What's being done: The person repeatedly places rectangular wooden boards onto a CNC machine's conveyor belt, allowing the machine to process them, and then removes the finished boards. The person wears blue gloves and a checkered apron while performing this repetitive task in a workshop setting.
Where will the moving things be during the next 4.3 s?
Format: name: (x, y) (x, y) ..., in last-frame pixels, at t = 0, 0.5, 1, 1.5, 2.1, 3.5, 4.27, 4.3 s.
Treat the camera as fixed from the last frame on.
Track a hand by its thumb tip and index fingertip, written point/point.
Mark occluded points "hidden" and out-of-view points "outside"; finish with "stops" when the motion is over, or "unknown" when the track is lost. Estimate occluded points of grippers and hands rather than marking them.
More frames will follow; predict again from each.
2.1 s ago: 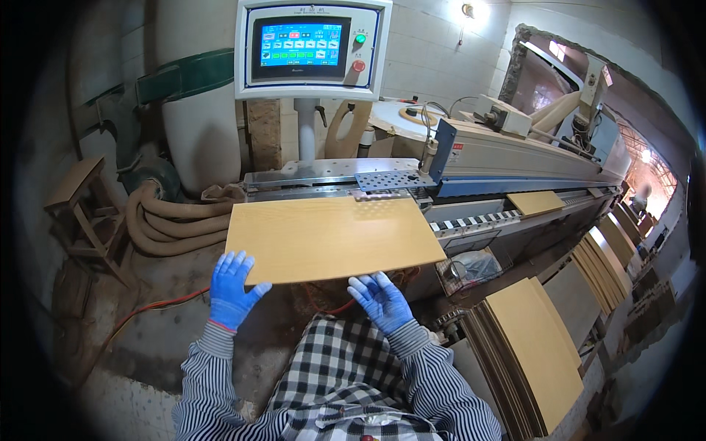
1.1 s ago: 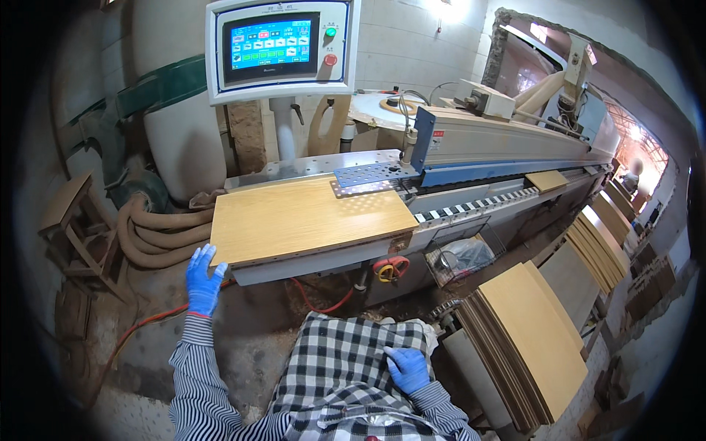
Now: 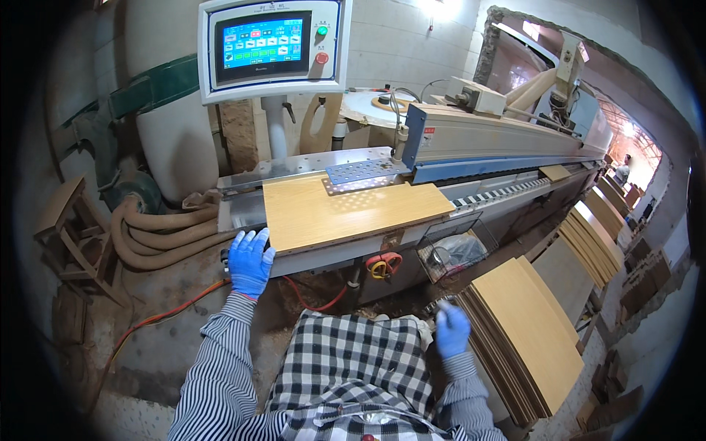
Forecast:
light wooden board: (355, 212) (543, 176) stops
light wooden board: (528, 329) (528, 331) (528, 329) (508, 340) (399, 281) (301, 217) (307, 215) (309, 215)
left hand: (272, 249)/(264, 231) (274, 246)/(267, 230) (272, 246)/(268, 232) (273, 248)/(266, 233) (325, 335)/(312, 294) (218, 267)/(204, 248) (223, 265)/(209, 246) (225, 265)/(211, 246)
right hand: (440, 314)/(440, 305) (469, 306)/(469, 293) (524, 352)/(509, 355) (518, 375)/(508, 372) (439, 326)/(430, 322) (382, 361)/(379, 351) stops

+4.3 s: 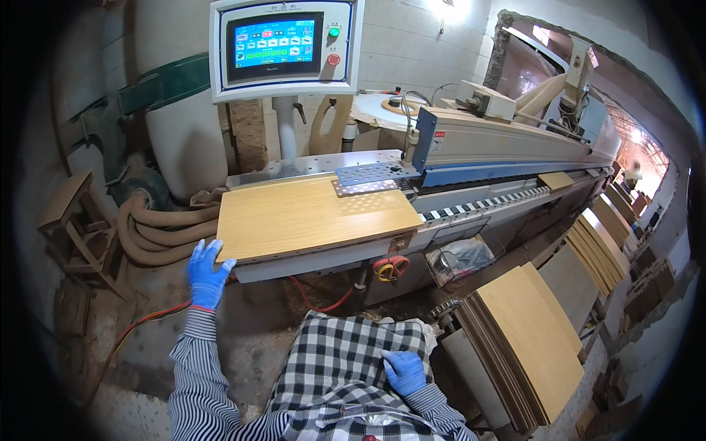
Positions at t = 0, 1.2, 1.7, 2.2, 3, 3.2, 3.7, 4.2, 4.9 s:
light wooden board: (318, 217) (517, 187) stops
light wooden board: (531, 335) (531, 336) (529, 339) (513, 350) (331, 254) (313, 231) (310, 216) (317, 217) (319, 217)
left hand: (232, 264)/(218, 245) (288, 251)/(282, 233) (287, 250)/(282, 234) (287, 252)/(282, 235) (269, 306)/(250, 280) (256, 281)/(237, 259) (257, 261)/(238, 240) (232, 264)/(219, 246) (233, 264)/(220, 245)
right hand: (385, 363)/(382, 353) (466, 332)/(466, 315) (525, 366)/(513, 366) (520, 388)/(514, 387) (370, 281)/(365, 279) (373, 268)/(363, 261) (389, 361)/(386, 351) stops

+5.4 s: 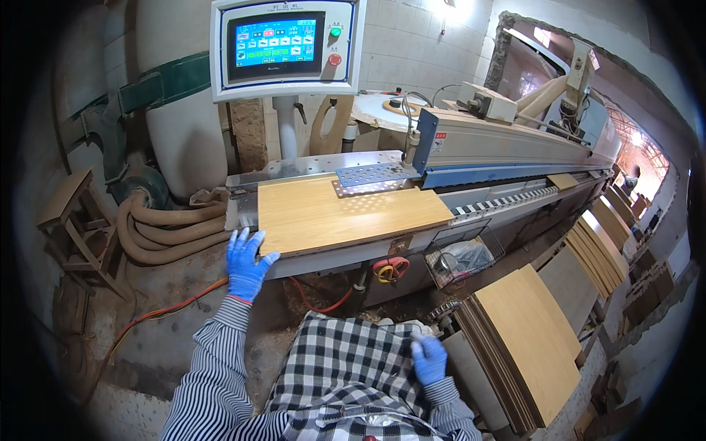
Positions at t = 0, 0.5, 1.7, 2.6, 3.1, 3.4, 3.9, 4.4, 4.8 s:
light wooden board: (352, 215) (562, 182) stops
light wooden board: (529, 336) (530, 336) (510, 352) (323, 250) (314, 216) (315, 218) (316, 218) (317, 219) (332, 216)
left hand: (275, 257)/(258, 234) (282, 253)/(274, 234) (279, 253)/(273, 235) (259, 306)/(237, 281) (253, 262)/(234, 240) (239, 263)/(221, 244) (231, 264)/(218, 245) (230, 264)/(218, 245) (250, 261)/(233, 240)
right hand: (414, 345)/(414, 335) (472, 304)/(471, 289) (520, 390)/(512, 389) (364, 279)/(355, 277) (403, 352)/(400, 343) (398, 356)/(397, 348) (397, 356)/(396, 348) unknown

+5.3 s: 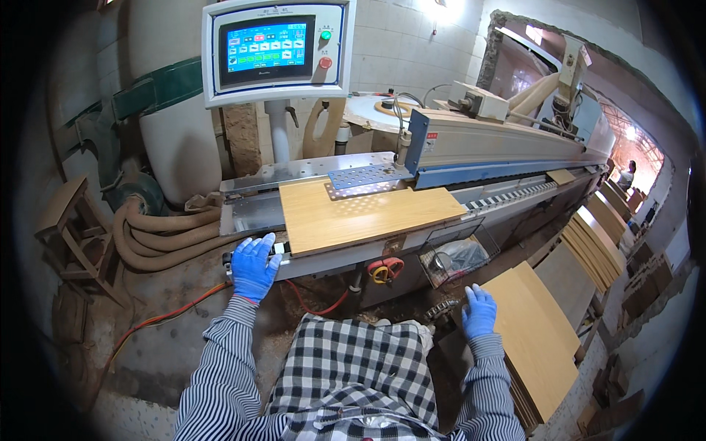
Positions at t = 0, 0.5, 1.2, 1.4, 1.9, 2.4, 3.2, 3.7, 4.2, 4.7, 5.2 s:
light wooden board: (529, 336) (525, 337) (509, 349) (505, 349) (447, 309) (318, 262) (299, 221) (301, 223) (305, 223) (345, 217) (477, 200)
left hand: (278, 259)/(271, 236) (279, 256)/(271, 237) (278, 255)/(271, 239) (276, 256)/(269, 239) (309, 303)/(292, 263) (259, 316)/(237, 288) (241, 266)/(222, 246) (219, 271)/(209, 252) (224, 270)/(213, 251) (270, 260)/(259, 239) (278, 258)/(273, 239)
right hand: (466, 308)/(468, 290) (462, 333)/(462, 320) (500, 373)/(487, 374) (514, 385)/(502, 384) (481, 366)/(477, 359) (363, 284)/(355, 284) (392, 360)/(390, 350) (391, 362)/(388, 351) (391, 362)/(388, 351) (402, 353)/(401, 343) (466, 308)/(463, 292)

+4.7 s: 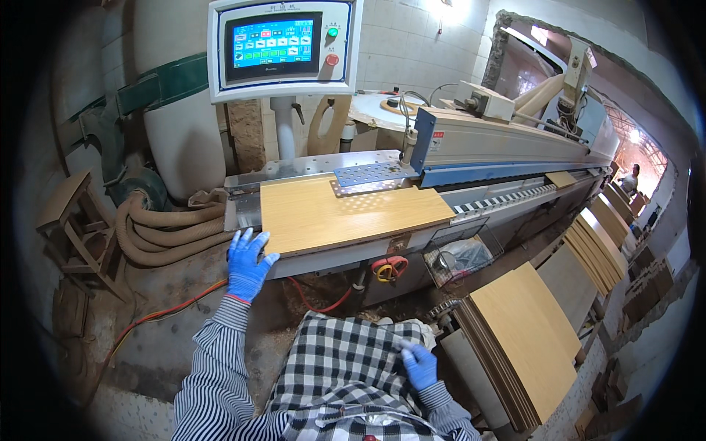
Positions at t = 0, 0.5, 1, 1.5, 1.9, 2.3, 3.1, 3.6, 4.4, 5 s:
light wooden board: (354, 214) (553, 181) stops
light wooden board: (525, 335) (527, 336) (522, 343) (504, 351) (502, 350) (407, 288) (300, 217) (312, 218) (318, 220) (345, 215)
left hand: (274, 256)/(263, 235) (282, 255)/(277, 235) (282, 253)/(276, 236) (281, 253)/(275, 236) (283, 257)/(277, 237) (324, 331)/(313, 289) (254, 264)/(235, 242) (246, 263)/(230, 241) (229, 265)/(218, 248) (271, 257)/(256, 237)
right hand: (405, 351)/(403, 342) (469, 307)/(466, 291) (482, 360)/(474, 361) (492, 374)/(477, 374) (504, 388)/(499, 385) (437, 335)/(429, 333) (395, 321)/(389, 312) (396, 357)/(395, 349) (395, 358)/(394, 349) (413, 347)/(412, 339)

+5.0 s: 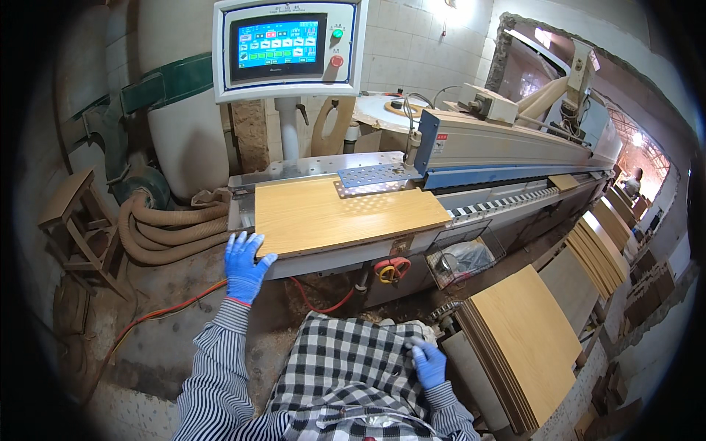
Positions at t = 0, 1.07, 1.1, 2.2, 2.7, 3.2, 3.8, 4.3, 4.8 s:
light wooden board: (349, 216) (508, 193) stops
light wooden board: (526, 335) (521, 343) (520, 342) (457, 308) (331, 250) (316, 218) (316, 219) (315, 219) (346, 216)
left hand: (274, 257)/(259, 237) (281, 253)/(274, 237) (280, 253)/(273, 237) (309, 293)/(290, 254) (263, 305)/(243, 277) (250, 262)/(233, 241) (228, 266)/(216, 248) (228, 266)/(217, 247) (267, 258)/(251, 239)
right hand: (414, 349)/(413, 340) (486, 361)/(475, 360) (500, 362)/(482, 364) (491, 362)/(485, 356) (376, 275)/(365, 274) (396, 348)/(396, 338) (389, 359)/(388, 350) (389, 360)/(387, 350) (411, 348)/(410, 340)

